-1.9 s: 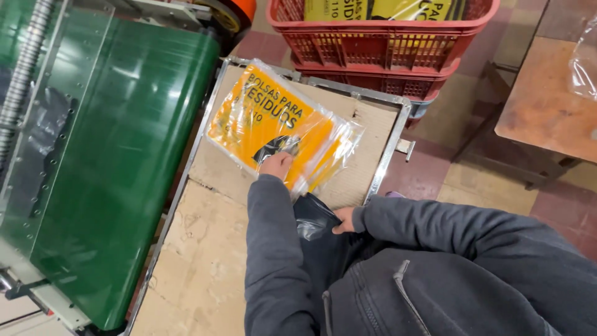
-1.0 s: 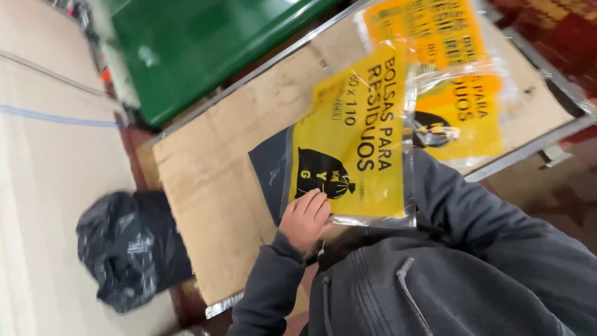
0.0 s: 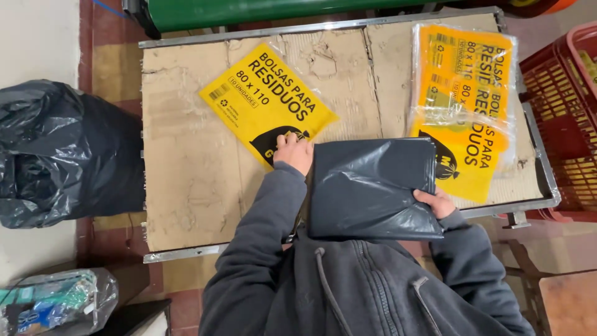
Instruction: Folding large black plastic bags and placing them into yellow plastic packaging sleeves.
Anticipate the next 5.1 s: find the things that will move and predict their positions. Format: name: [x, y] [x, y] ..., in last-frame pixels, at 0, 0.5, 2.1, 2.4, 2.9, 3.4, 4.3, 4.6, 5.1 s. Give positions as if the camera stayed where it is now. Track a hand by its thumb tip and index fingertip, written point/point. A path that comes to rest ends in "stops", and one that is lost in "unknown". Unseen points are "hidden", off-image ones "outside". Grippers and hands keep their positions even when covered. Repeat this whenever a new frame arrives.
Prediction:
black plastic bag: [373, 189] [365, 166] hidden hidden hidden hidden hidden hidden hidden
yellow printed packaging sleeve: [267, 103] [267, 103] [375, 159] [526, 122] outside outside hidden hidden hidden
black plastic bag: hidden hidden hidden outside outside outside [317, 63] [317, 69] [311, 90]
left hand: [310, 144]/[304, 147] [290, 166]/[286, 155] unknown
right hand: [416, 192]/[410, 183] [401, 176]/[398, 172] [387, 197]/[391, 155] outside [549, 122]/[556, 121] [445, 140]/[457, 117] [406, 82]/[411, 78] [408, 122]/[416, 118] [416, 168]/[426, 153]

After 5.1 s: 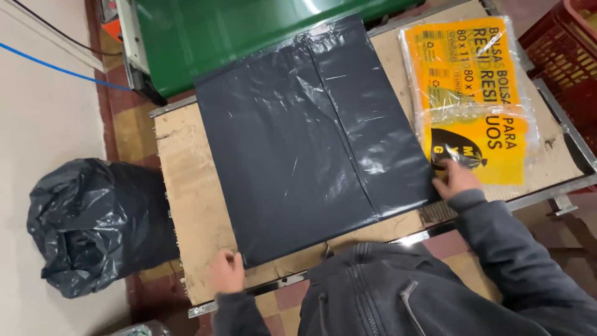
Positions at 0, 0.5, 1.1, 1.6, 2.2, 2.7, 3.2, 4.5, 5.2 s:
black plastic bag: [312, 140] [292, 135] [296, 97] [301, 103] [312, 57] [326, 143] [369, 167] [557, 159] [596, 114]
yellow printed packaging sleeve: [478, 135] [478, 135] [478, 135] [478, 135] [478, 135] [478, 135] [478, 135] [478, 135] [432, 153]
left hand: [242, 249]/[235, 251] [339, 136]/[326, 110] [189, 112]/[228, 105] [215, 124]/[208, 109] [227, 217]/[228, 206] [310, 174]/[296, 150] [277, 246]/[276, 241] [391, 154]/[387, 145] [416, 173]/[415, 172]
right hand: [432, 177]/[439, 160] [354, 68]/[370, 55] [372, 73]/[371, 64] [361, 76]/[354, 66] [393, 148]/[389, 140] [321, 157]/[321, 132] [312, 234]/[301, 206] [425, 172]/[436, 131] outside

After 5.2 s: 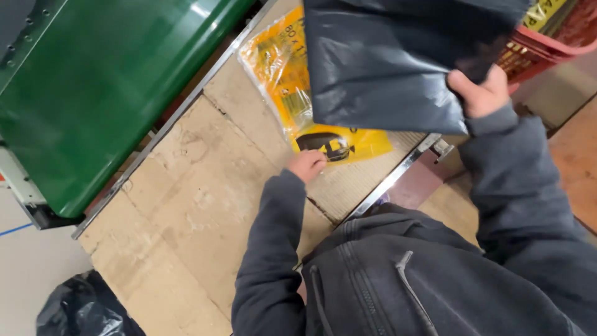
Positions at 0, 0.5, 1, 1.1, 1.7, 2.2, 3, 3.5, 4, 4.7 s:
black plastic bag: [396, 61] [329, 90] [293, 177] [305, 170] [316, 198] [250, 226] hidden hidden hidden hidden
yellow printed packaging sleeve: [331, 131] [181, 186] [185, 217] [194, 211] [187, 200] [170, 210] [243, 240] [219, 298] [349, 97] outside
left hand: [321, 165]/[320, 163] [140, 246]/[140, 242] [215, 256]/[210, 251] [228, 247]/[221, 240] [238, 214]/[222, 208] [214, 256]/[206, 254] [275, 318]/[261, 302] outside unknown
right hand: [450, 77]/[455, 72] [379, 107]/[377, 87] [325, 173]/[322, 166] [340, 169]/[337, 161] [346, 184]/[342, 178] [294, 226]/[296, 231] [311, 226]/[315, 223] [251, 333]/[191, 304] [416, 108]/[414, 93] [373, 115]/[376, 110]

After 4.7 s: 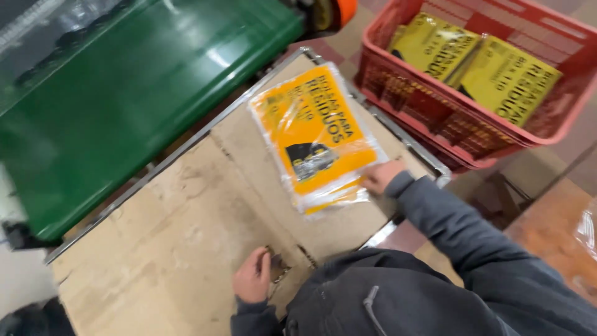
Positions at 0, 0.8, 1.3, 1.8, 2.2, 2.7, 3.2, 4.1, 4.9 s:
black plastic bag: hidden outside outside [86, 199] [110, 334] [161, 234] [163, 261] [183, 228] [179, 250]
left hand: [264, 255]/[262, 250] [164, 192]/[170, 193] [129, 185]/[141, 174] [111, 284]/[113, 267] outside [89, 303]/[71, 303] outside [189, 228]/[178, 213] [83, 278]/[94, 268]
right hand: [363, 185]/[365, 180] [251, 228]/[258, 225] [251, 224]/[258, 221] [256, 213]/[258, 202] [282, 274]/[282, 269] [263, 174]/[269, 169] [303, 217]/[311, 213] [209, 126]/[226, 109] [243, 151]/[232, 157]

